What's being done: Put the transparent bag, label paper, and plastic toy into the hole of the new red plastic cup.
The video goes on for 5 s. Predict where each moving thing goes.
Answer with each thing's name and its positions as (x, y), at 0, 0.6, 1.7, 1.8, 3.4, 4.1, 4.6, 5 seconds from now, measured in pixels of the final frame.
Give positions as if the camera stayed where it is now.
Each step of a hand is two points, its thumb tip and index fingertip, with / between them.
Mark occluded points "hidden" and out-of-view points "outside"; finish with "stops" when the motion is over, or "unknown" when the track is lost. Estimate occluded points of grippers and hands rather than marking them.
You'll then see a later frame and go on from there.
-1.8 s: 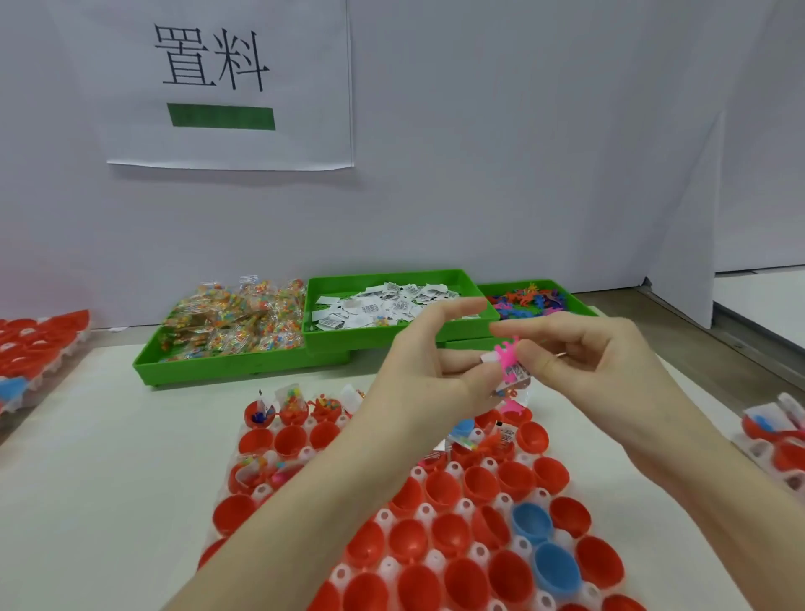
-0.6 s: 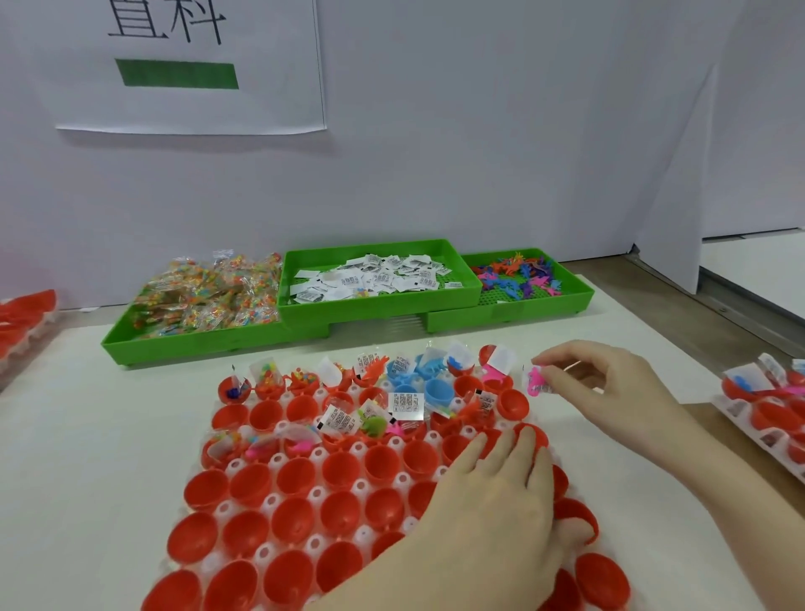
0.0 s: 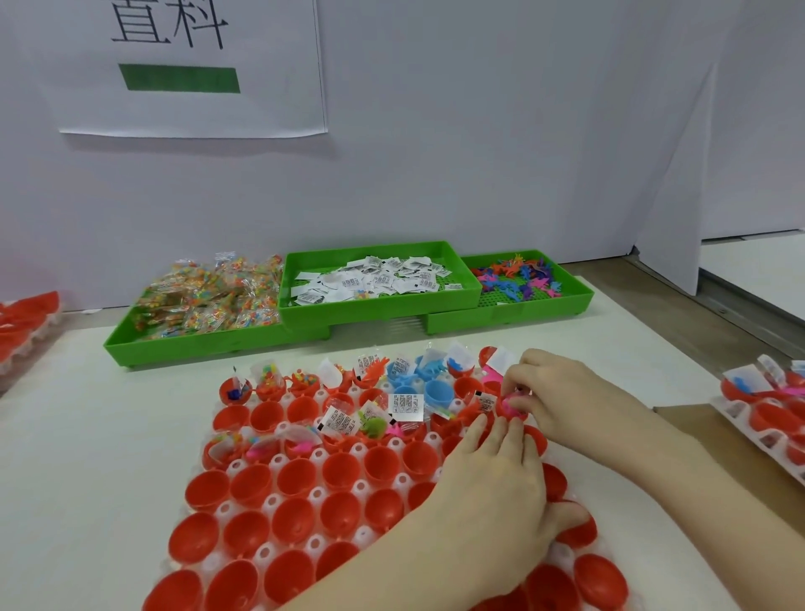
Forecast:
purple plastic toy: hidden hidden hidden hidden hidden (322, 329) (266, 360) (221, 384)
white label paper: hidden hidden hidden hidden (443, 262) (270, 374) (215, 413) (210, 423)
clear bag of colorful beads: hidden hidden (173, 322) (175, 321) (78, 295) hidden hidden hidden
left hand: (578, 492)/(534, 406) (584, 476)/(552, 400) (184, 320)/(178, 330) (184, 316)/(177, 327) (37, 223)/(90, 250) (171, 375)/(218, 345) (127, 430)/(130, 393) (110, 447)/(120, 405)
right hand: (501, 388)/(493, 388) (502, 401)/(499, 382) (527, 285)/(531, 291) (525, 284)/(528, 289) (415, 245)/(421, 256) (159, 383)/(194, 370) (205, 357)/(147, 359) (103, 442)/(88, 397)

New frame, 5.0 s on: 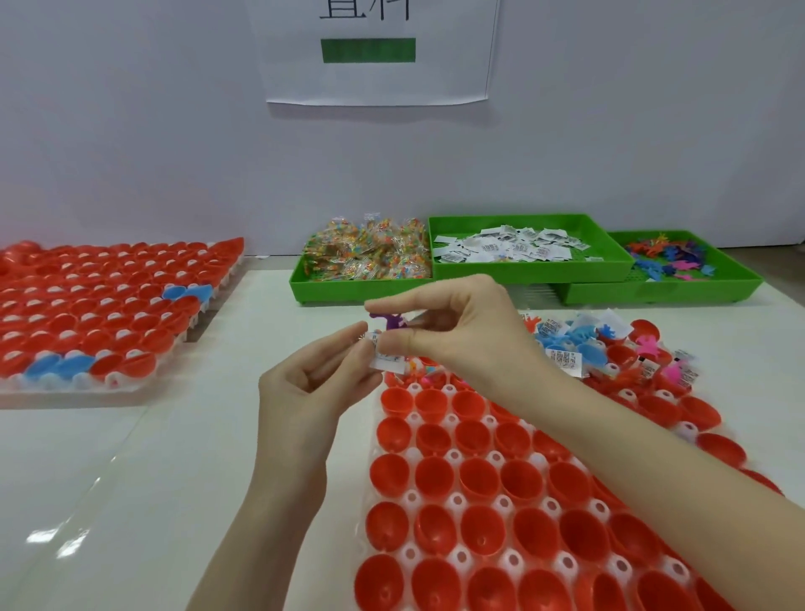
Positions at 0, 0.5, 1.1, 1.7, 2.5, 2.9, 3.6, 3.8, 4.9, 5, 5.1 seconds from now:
purple plastic toy: (392, 321) (383, 344) (392, 422) (386, 435) (394, 439) stops
white label paper: (385, 352) (394, 357) hidden hidden (397, 421) stops
white label paper: hidden hidden hidden hidden hidden hidden hidden (501, 228) (481, 304) (478, 304) (473, 311)
left hand: (375, 342)/(370, 315) (372, 349)/(376, 320) (404, 453)/(379, 426) (399, 453)/(384, 417) (348, 248)/(337, 254) (351, 268)/(342, 269) (339, 247)/(340, 236) (353, 254)/(363, 241) (476, 267)/(486, 276) (468, 289)/(479, 294) (458, 303)/(473, 309)
right hand: (368, 338)/(358, 303) (385, 332)/(363, 273) (385, 416)/(373, 417) (374, 434)/(369, 419) (656, 258)/(669, 255) (640, 284)/(650, 274) (641, 196)/(615, 182) (496, 223)/(499, 224) (466, 284)/(472, 278) (466, 288)/(463, 280) (480, 278)/(460, 272)

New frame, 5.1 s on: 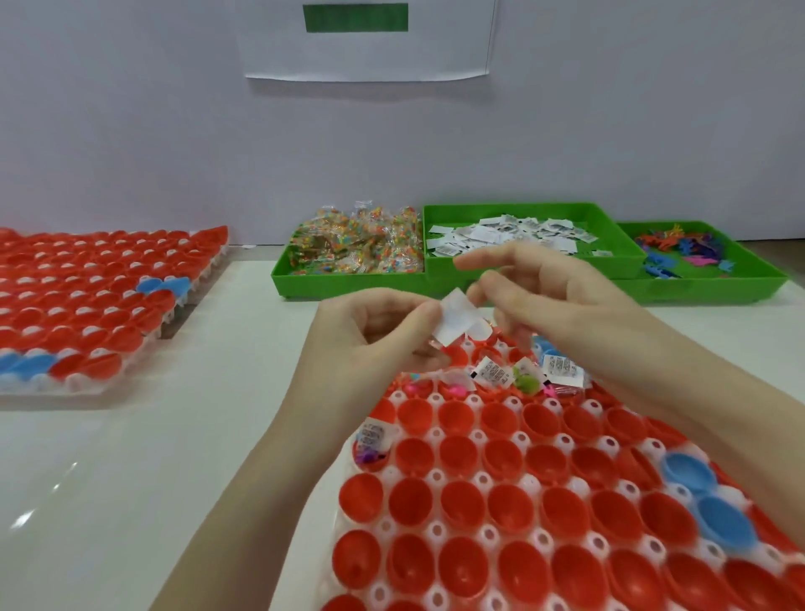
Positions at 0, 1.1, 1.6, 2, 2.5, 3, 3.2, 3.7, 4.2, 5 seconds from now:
pink plastic toy: (512, 296) (402, 392) (405, 438) (406, 443) (408, 450) (402, 453) stops
white label paper: (458, 317) (414, 417) (420, 455) hidden hidden hidden hidden hidden hidden hidden
light blue plastic toy: hidden hidden hidden hidden hidden hidden hidden hidden (685, 193) (638, 186)
clear bag of colorful beads: hidden hidden hidden hidden hidden hidden hidden (335, 256) (304, 235) (346, 245)
left hand: (442, 308)/(458, 316) (411, 407)/(404, 351) (417, 523)/(409, 431) (432, 491)/(401, 443) (406, 459)/(393, 448) (348, 233)/(348, 236) (356, 252)/(334, 252) (346, 254)/(337, 256) (320, 227)/(317, 216) (358, 253)/(355, 225)
right hand: (467, 279)/(444, 273) (395, 379)/(370, 366) (394, 434)/(389, 430) unknown

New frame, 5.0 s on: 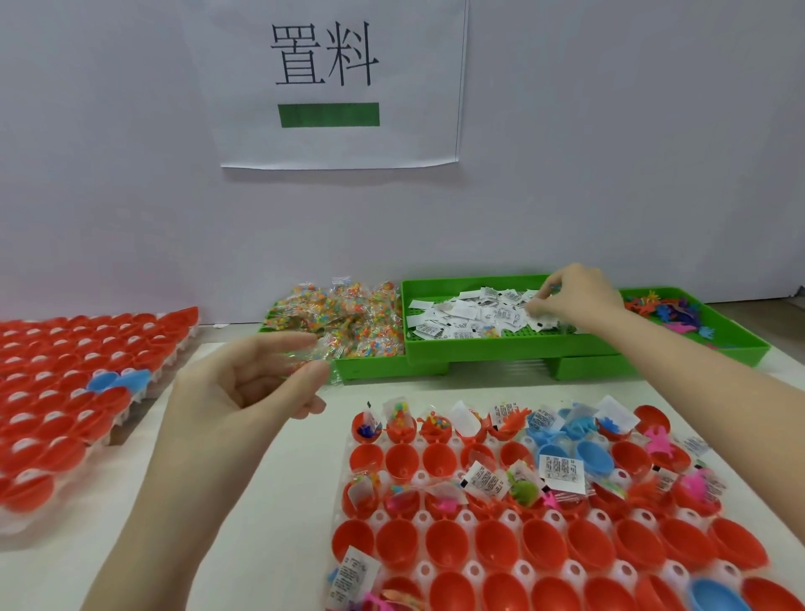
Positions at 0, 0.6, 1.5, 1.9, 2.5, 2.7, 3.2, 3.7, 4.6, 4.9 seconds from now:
light blue plastic toy: (613, 270) (556, 275) (522, 376) (409, 512) (465, 533) (465, 531) (470, 562) (461, 594) (468, 594) (468, 594)
white label paper: (533, 306) (501, 287) (434, 434) (426, 578) (443, 562) (447, 570) (469, 558) hidden hidden hidden
clear bag of colorful beads: (314, 357) (395, 393) hidden hidden hidden hidden hidden hidden hidden hidden
left hand: (328, 363)/(324, 335) (385, 369)/(412, 368) (444, 428)/(434, 378) (439, 566)/(456, 513) (445, 551)/(463, 511) (442, 541)/(461, 482) (465, 584)/(468, 491) outside/(452, 542) (328, 332)/(303, 327) (333, 338)/(313, 343)
right hand: (526, 303)/(537, 304) (479, 276)/(490, 285) (497, 377)/(451, 335) (407, 543)/(389, 508) (457, 534)/(414, 444) (463, 545)/(425, 429) (480, 565)/(439, 560) (447, 578)/(407, 558) (657, 322)/(659, 310) (624, 342)/(622, 331)

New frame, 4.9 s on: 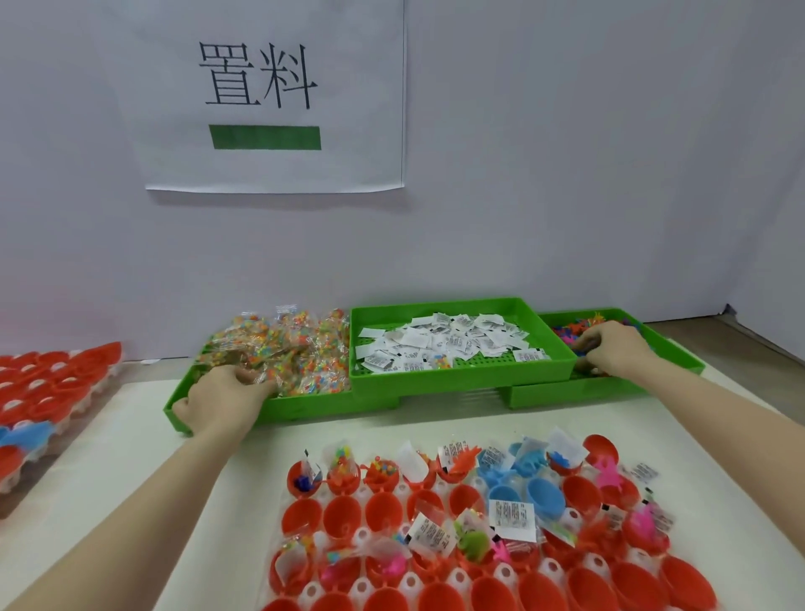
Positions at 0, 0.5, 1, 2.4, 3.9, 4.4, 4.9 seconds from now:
blue plastic toy: hidden hidden hidden (518, 510) outside outside outside
white label paper: hidden hidden (493, 340) (467, 576) outside outside outside
clear bag of colorful beads: (262, 377) (242, 364) (236, 334) hidden hidden hidden hidden
left hand: (276, 372)/(254, 378) (261, 353)/(248, 372) (234, 310)/(235, 349) (467, 545)/(511, 566) (435, 560)/(433, 499) (255, 370)/(264, 369) (265, 377)/(229, 391)
right hand: (574, 364)/(572, 354) (595, 329)/(585, 332) (482, 338)/(492, 323) (422, 468)/(441, 515) outside outside/(391, 588) (492, 449)/(499, 452)

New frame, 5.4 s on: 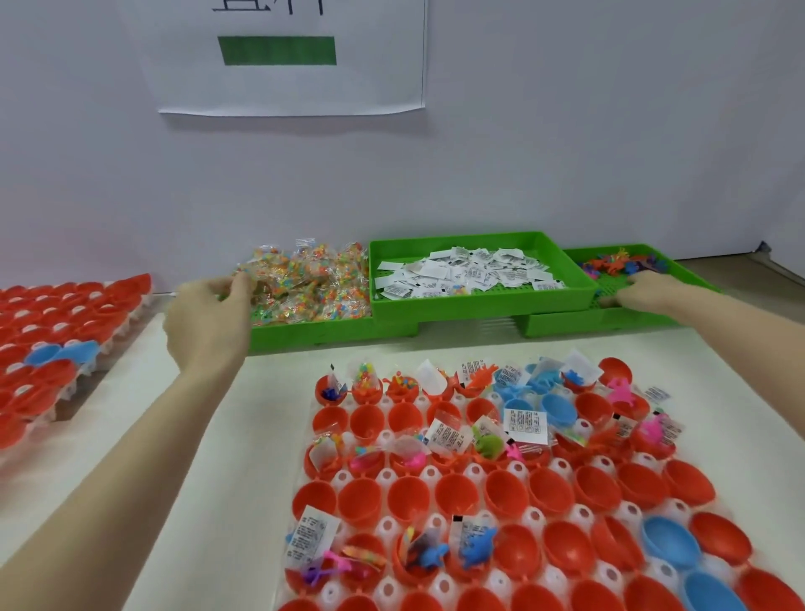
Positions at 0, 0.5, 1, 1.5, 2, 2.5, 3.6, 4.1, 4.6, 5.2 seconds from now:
dark blue plastic toy: hidden hidden hidden (571, 247) (560, 410) (580, 403) (527, 518) (518, 551) (521, 541) (521, 541)
white label paper: hidden hidden (541, 284) (536, 238) (556, 289) (611, 432) (543, 545) hidden hidden hidden
clear bag of colorful beads: (249, 280) (261, 291) (295, 293) (353, 309) (439, 364) (575, 452) hidden hidden hidden hidden
left hand: (242, 266)/(247, 279) (255, 278)/(267, 286) (292, 279)/(304, 293) (365, 300)/(379, 305) (532, 362)/(529, 371) (565, 403)/(609, 407) (494, 443)/(476, 386) (296, 288)/(298, 290) (296, 309)/(273, 327) (284, 256)/(295, 285)
right hand: (592, 300)/(625, 286) (618, 270)/(624, 261) (543, 284)/(535, 280) (526, 242)/(537, 229) (484, 394)/(499, 368) (600, 381)/(569, 353) (516, 499)/(512, 508) (495, 524)/(466, 516) (536, 360)/(534, 356) (583, 301)/(587, 283)

